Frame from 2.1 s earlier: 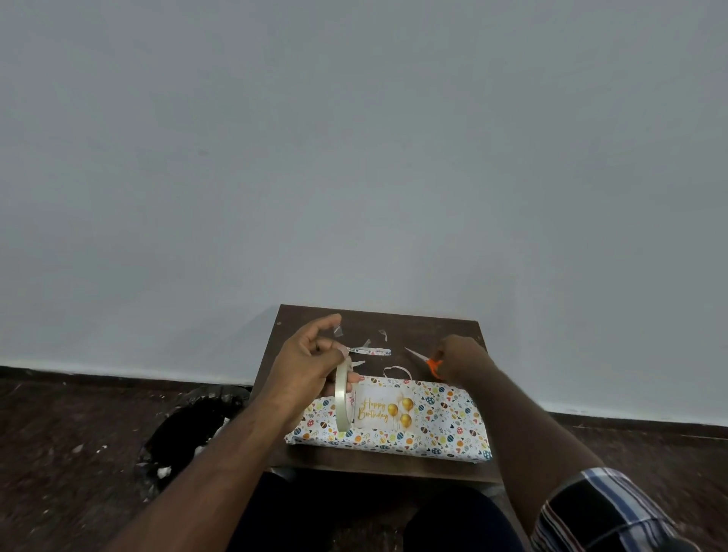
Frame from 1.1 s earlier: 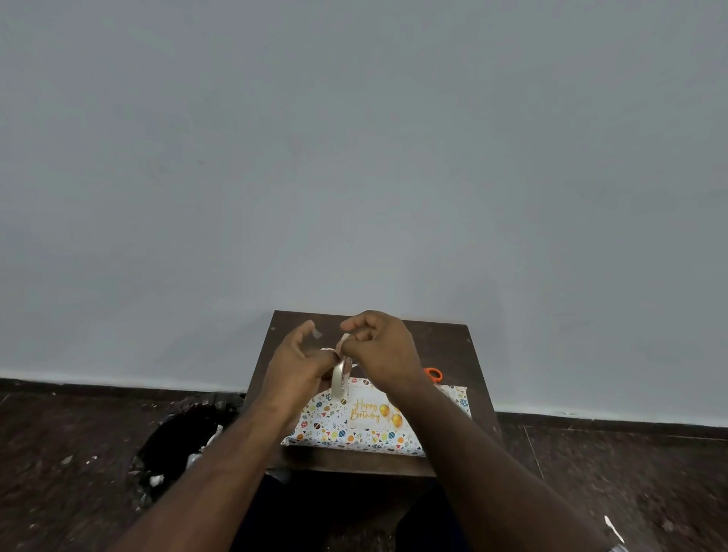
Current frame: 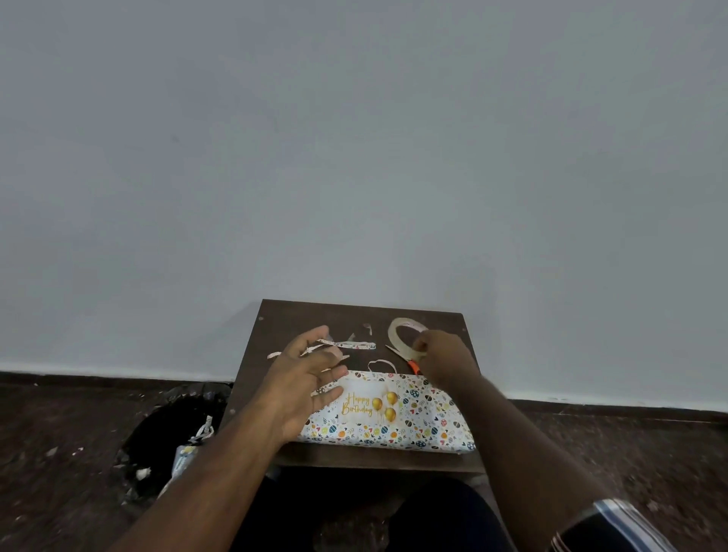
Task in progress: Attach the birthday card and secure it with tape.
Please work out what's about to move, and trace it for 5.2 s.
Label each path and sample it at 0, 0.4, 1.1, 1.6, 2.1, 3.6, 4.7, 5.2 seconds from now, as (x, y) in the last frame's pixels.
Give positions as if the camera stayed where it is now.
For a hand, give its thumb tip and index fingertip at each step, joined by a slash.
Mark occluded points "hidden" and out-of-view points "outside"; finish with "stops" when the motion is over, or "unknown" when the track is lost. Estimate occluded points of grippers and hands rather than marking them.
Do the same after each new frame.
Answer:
roll of clear tape: (407, 338) (409, 349) (409, 349) (409, 349) (409, 349) (409, 349) (373, 341) (357, 349)
small piece of clear tape: (328, 338) (338, 339) (354, 339) (349, 365) hidden hidden hidden hidden
left hand: (342, 353)/(334, 330) (338, 379)/(344, 335) (321, 364)/(321, 323) (342, 406)/(344, 390) (344, 406)/(345, 391) (343, 401)/(334, 404) (373, 332)/(363, 312) (362, 353)/(359, 316)
right hand: (425, 356)/(413, 352) (401, 338)/(398, 330) (362, 346)/(371, 333) (353, 372)/(351, 358) (350, 374)/(341, 358) (373, 353)/(371, 346) (380, 353)/(387, 335) (377, 338)/(380, 327)

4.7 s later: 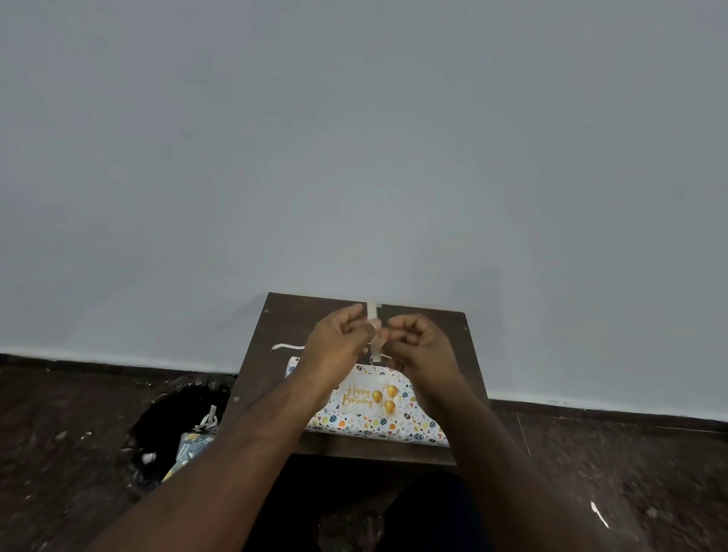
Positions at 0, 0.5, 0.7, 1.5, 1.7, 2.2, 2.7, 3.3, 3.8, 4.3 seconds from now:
roll of clear tape: (374, 331) (360, 334) (357, 334) (344, 389) (338, 389) (335, 391) (334, 376) (335, 385) stops
orange-handled scissors: (416, 361) (416, 361) (416, 361) (416, 361) (416, 361) (416, 361) (416, 361) (412, 335) (389, 335) (369, 361)
left hand: (375, 325)/(366, 306) (364, 344)/(361, 309) (361, 348)/(359, 311) (363, 353)/(368, 322) (352, 337)/(362, 321) (343, 344)/(353, 325) (340, 339)/(348, 309) (341, 349)/(350, 319) (338, 347)/(349, 317) (336, 346)/(346, 313)
right hand: (381, 346)/(388, 329) (378, 331)/(382, 321) (375, 332)/(381, 316) (363, 320)/(361, 301) (358, 327)/(368, 301) (331, 380)/(332, 347) (418, 345)/(412, 340) (422, 347)/(421, 355) (404, 352)/(394, 337) (391, 369)/(375, 353)

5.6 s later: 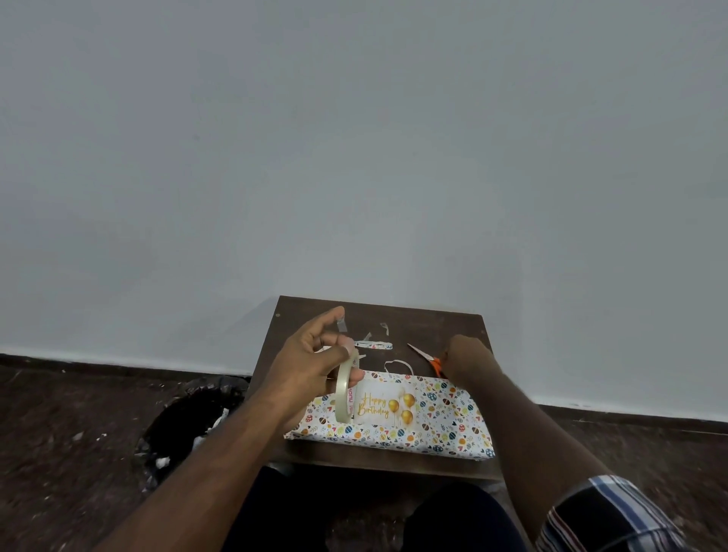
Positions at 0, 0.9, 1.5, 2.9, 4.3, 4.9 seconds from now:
roll of clear tape: (346, 386) (349, 357) (357, 345) (439, 350) stops
orange-handled scissors: (432, 361) (453, 374) stops
small piece of clear tape: (341, 324) (336, 325) (329, 321) (385, 342) (419, 402) hidden
left hand: (348, 348)/(342, 307) (357, 352)/(332, 305) (355, 341)/(329, 305) (349, 367)/(370, 322) (412, 414)/(412, 402) (412, 425)/(410, 399)
right hand: (446, 362)/(452, 366) (363, 339)/(366, 323) (348, 375)/(349, 365) (393, 356)/(401, 342) (425, 424)/(416, 402) (416, 425)/(414, 399)

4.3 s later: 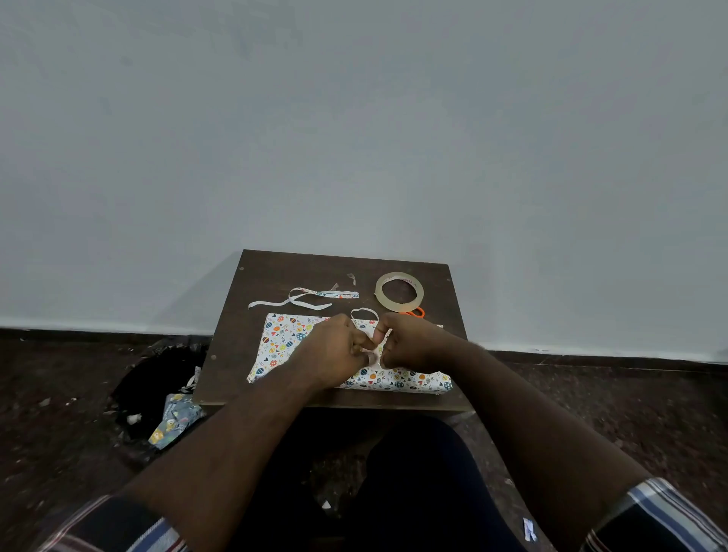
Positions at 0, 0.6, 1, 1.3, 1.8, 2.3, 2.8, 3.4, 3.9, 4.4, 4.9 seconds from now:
roll of clear tape: (399, 293) (399, 293) (399, 293) (399, 293) (399, 293) (392, 287) (345, 285) (335, 294) (328, 333) (318, 342) (322, 337)
left hand: (375, 354)/(376, 344) (375, 364)/(373, 341) (375, 365)/(375, 342) (374, 368)/(376, 344) (355, 356)/(363, 351) (342, 311)/(349, 306) (348, 282)/(347, 266) (342, 301)/(337, 266) (344, 305)/(354, 291) (334, 295)/(344, 293) (338, 304)/(343, 275)
right hand: (387, 363)/(377, 343) (379, 365)/(377, 340) (378, 365)/(389, 331) (388, 362)/(395, 332) (400, 350)/(400, 331) (401, 304)/(391, 295) (351, 312)/(361, 295) (354, 291)/(360, 275) (350, 285)/(348, 271) (321, 334)/(332, 300) (383, 300)/(382, 294)

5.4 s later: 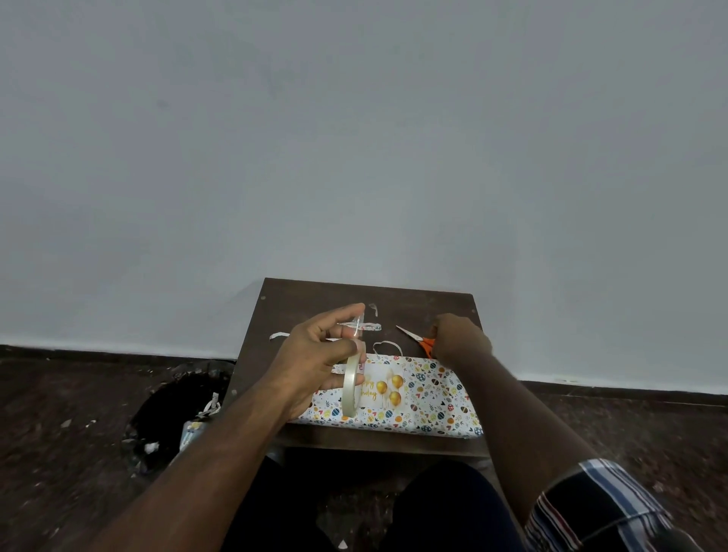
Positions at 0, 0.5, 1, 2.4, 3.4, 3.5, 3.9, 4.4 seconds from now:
roll of clear tape: (353, 380) (348, 384) (342, 384) (338, 393) (337, 373) (337, 372) (336, 373) (338, 355)
orange-handled scissors: (423, 343) (417, 322) (400, 363) (391, 357) (416, 352) (419, 352) (429, 350) (429, 350)
small piece of clear tape: hidden hidden hidden hidden (328, 305) (329, 306) (324, 305) (316, 322)
left hand: (360, 347)/(366, 308) (356, 345)/(363, 308) (349, 341)/(358, 308) (351, 346)/(357, 313) (340, 337)/(328, 290) (342, 339)/(327, 290) (343, 344)/(323, 287) (339, 341)/(319, 310)
right hand: (437, 345)/(433, 341) (427, 335)/(413, 321) (415, 368)/(400, 350) (413, 360)/(389, 345) (352, 319)/(350, 304) (348, 323)/(344, 307) (346, 328)/(339, 312) (350, 336)/(340, 322)

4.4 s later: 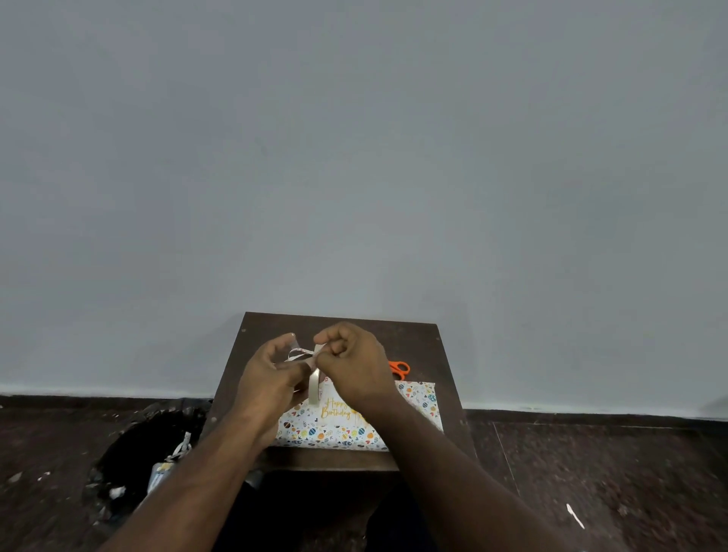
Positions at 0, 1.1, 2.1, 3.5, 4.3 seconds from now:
roll of clear tape: (315, 374) (382, 344) stops
small piece of clear tape: (296, 345) (324, 354) (358, 350) hidden hidden
left hand: (316, 361)/(298, 335) (327, 376)/(328, 349) (316, 370)/(324, 327) (366, 410)/(365, 392) (364, 409)/(367, 394)
right hand: (325, 355)/(317, 343) (396, 355)/(387, 354) (364, 356)/(371, 346) (382, 393)/(385, 390) (373, 392)/(385, 389)

